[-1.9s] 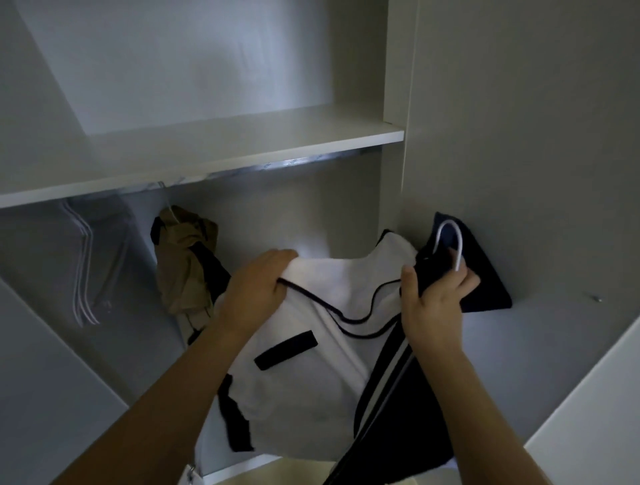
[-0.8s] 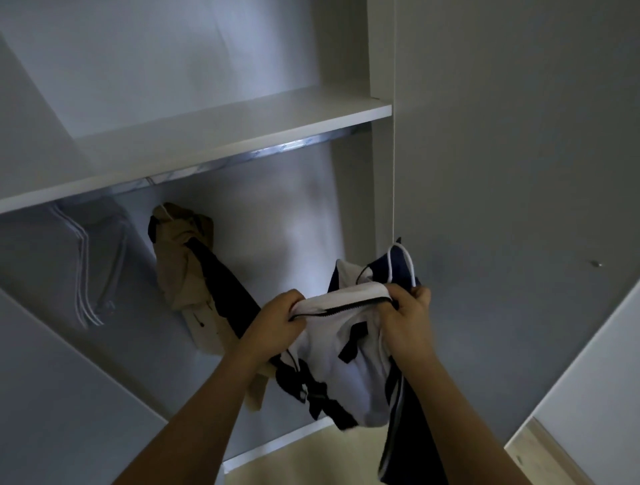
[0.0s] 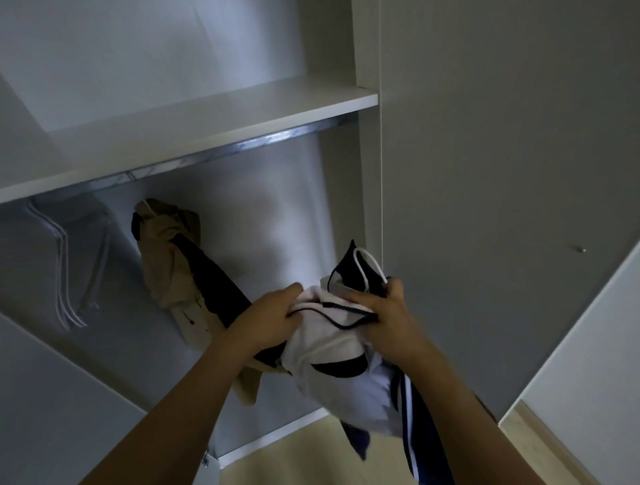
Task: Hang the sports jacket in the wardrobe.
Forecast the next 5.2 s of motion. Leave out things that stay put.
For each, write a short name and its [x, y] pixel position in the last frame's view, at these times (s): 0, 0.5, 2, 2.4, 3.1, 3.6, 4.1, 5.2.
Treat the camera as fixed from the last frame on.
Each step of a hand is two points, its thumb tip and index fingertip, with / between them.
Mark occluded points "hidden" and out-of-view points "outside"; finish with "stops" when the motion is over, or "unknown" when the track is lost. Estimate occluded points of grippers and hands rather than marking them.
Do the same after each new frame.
navy and white sports jacket: [360, 370] [357, 377] [358, 371] [356, 364] [357, 370] [368, 370] [379, 382] [375, 383]
white wire hanger: [366, 280] [366, 279] [408, 286] [368, 280] stops
left hand: [301, 312]/[296, 310] [306, 291]/[309, 286] [329, 271]/[348, 277] [319, 278]/[318, 271] [333, 300]/[327, 298] [335, 277]/[340, 285] [346, 279]/[349, 296] [347, 297]/[349, 305]
right hand: [359, 319]/[339, 293] [367, 314]/[343, 305] [373, 305]/[380, 279] [349, 301]/[363, 320] [369, 286]/[365, 302] [358, 293]/[356, 308] [360, 298]/[357, 310] [360, 298]/[353, 301]

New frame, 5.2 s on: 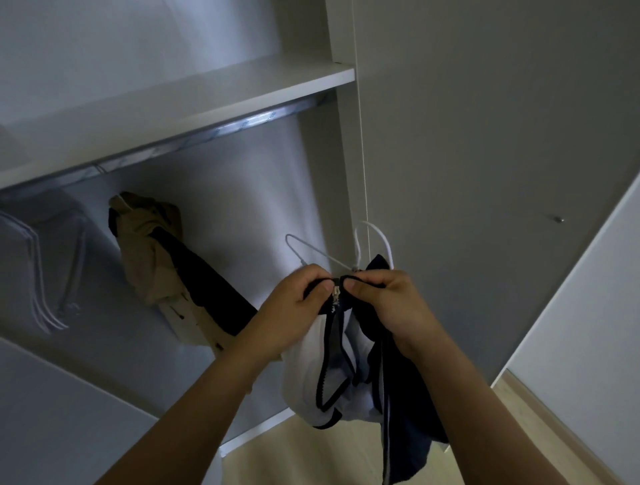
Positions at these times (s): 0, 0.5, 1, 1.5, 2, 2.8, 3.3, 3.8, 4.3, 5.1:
navy and white sports jacket: [362, 365] [374, 369] [385, 349] [365, 349] [354, 349] [356, 351] [348, 333] [379, 342] [374, 344] [395, 313]
white wire hanger: [354, 265] [360, 257] [394, 241] [390, 239] [349, 264] [352, 267] [408, 234] [361, 221] [372, 213] [402, 225]
left hand: [331, 282]/[333, 290] [335, 284]/[325, 295] [352, 383]/[341, 375] [322, 260]/[323, 273] [315, 242]/[322, 253] [304, 249]/[311, 257] [206, 262]/[188, 259] [350, 319]/[353, 320] [307, 381]/[312, 383] [289, 223]/[291, 214]
right hand: [344, 282]/[338, 285] [350, 274]/[343, 278] [369, 255]/[370, 259] [358, 254]/[363, 265] [335, 285]/[330, 299] [338, 285]/[347, 300] [391, 255]/[389, 265] [360, 247]/[361, 254] [373, 239]/[376, 247] [393, 251]/[397, 261]

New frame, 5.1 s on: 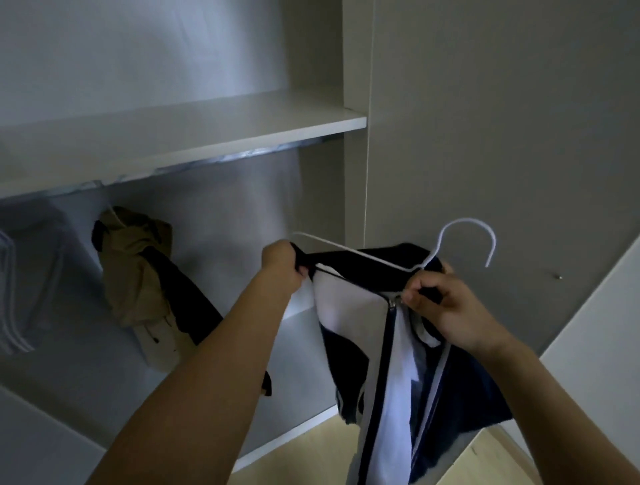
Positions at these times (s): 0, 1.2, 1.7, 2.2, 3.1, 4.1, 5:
navy and white sports jacket: [400, 355] [397, 364] [395, 376] [397, 381] [395, 353] [357, 377] [357, 356]
white wire hanger: [412, 269] [419, 286] [436, 306] [433, 302] [427, 252] [369, 255] [389, 231]
left hand: [294, 255]/[298, 246] [283, 221]/[276, 230] [273, 232]/[274, 231] [257, 259]/[256, 256] [399, 338]/[369, 329] [327, 341]/[307, 361] [287, 282]/[288, 297]
right hand: [402, 294]/[407, 304] [401, 319]/[406, 328] [410, 339]/[425, 351] [411, 335]/[422, 349] [402, 276]/[404, 284] [351, 275]/[353, 287] [362, 244]/[366, 260]

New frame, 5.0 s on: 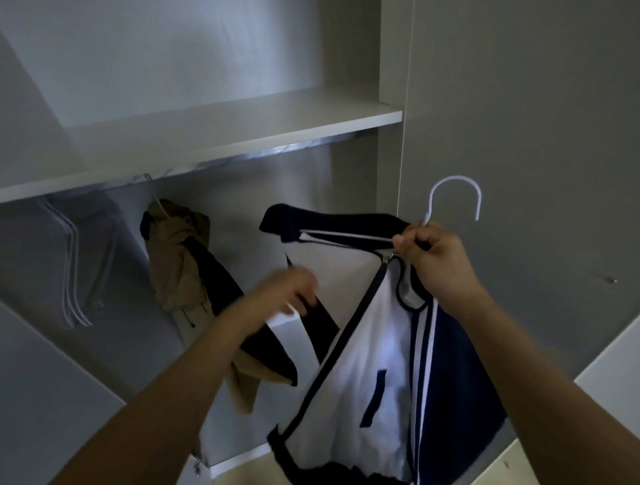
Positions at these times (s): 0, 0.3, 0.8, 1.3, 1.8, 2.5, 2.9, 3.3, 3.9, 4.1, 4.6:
navy and white sports jacket: [385, 350] [397, 351] [387, 331] [387, 334] [374, 332] [344, 344] [359, 333] [369, 337] [305, 339] [278, 341] [269, 308]
white wire hanger: [422, 226] [399, 243] [430, 208] [392, 187] [371, 184] [358, 191] [386, 157] [351, 234] [305, 234] [280, 243] [235, 219]
left hand: [317, 274]/[317, 289] [278, 233]/[277, 235] [396, 289]/[350, 262] [343, 306]/[329, 320] [348, 264]/[340, 288] [326, 277]/[336, 285] [324, 335]/[308, 350] [300, 250]/[292, 253] [237, 324]/[229, 332] [227, 323]/[239, 321] [255, 272]/[262, 265]
right hand: [393, 238]/[397, 255] [378, 262]/[384, 277] [394, 216]/[397, 234] [364, 208]/[372, 226] [342, 206]/[352, 220] [337, 238]/[343, 243] [355, 192]/[363, 200] [321, 168]/[333, 194] [273, 161]/[279, 178] [244, 208]/[236, 206] [223, 195]/[218, 197]

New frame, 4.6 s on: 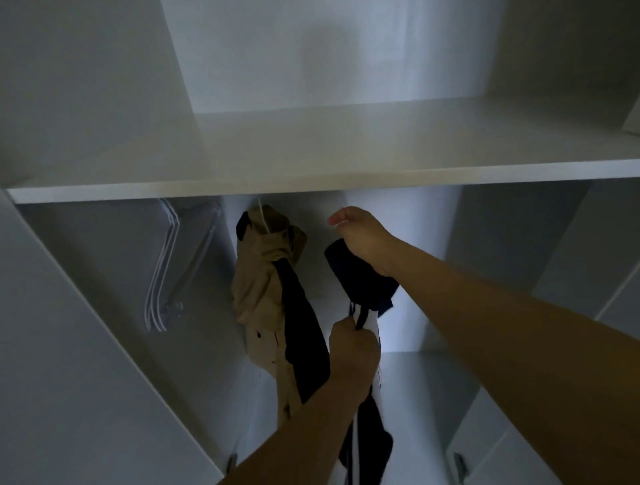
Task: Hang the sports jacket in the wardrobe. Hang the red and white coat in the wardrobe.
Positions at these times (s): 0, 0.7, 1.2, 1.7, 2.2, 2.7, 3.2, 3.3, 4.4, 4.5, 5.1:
navy and white sports jacket: [366, 400] [329, 334] [312, 312] stops
white wire hanger: [348, 262] [295, 210] stops
left hand: [355, 336]/[370, 335] [321, 285]/[324, 284] [433, 343]/[425, 317] outside unknown
right hand: [340, 226]/[331, 225] [344, 251]/[345, 228] [511, 395]/[522, 351] unknown

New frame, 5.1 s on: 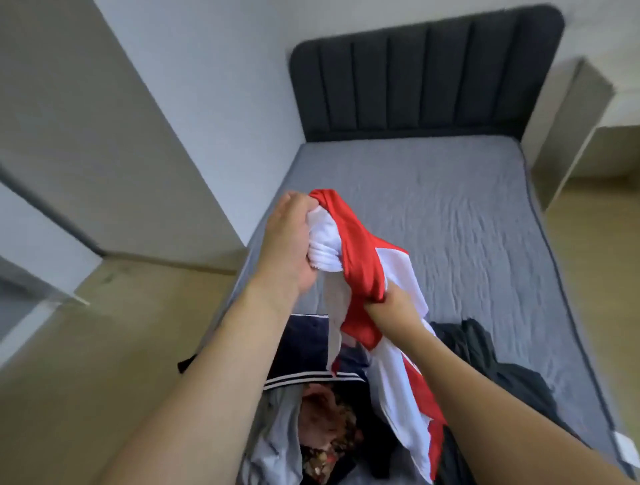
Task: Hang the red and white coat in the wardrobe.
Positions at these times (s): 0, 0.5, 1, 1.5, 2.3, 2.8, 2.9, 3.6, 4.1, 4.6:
red and white coat: [370, 305] [37, 277] outside outside outside outside outside outside outside outside
left hand: [316, 203]/[320, 208] outside outside outside outside unknown
right hand: [363, 303]/[357, 294] [52, 233]/[62, 214] outside outside outside outside outside outside outside outside

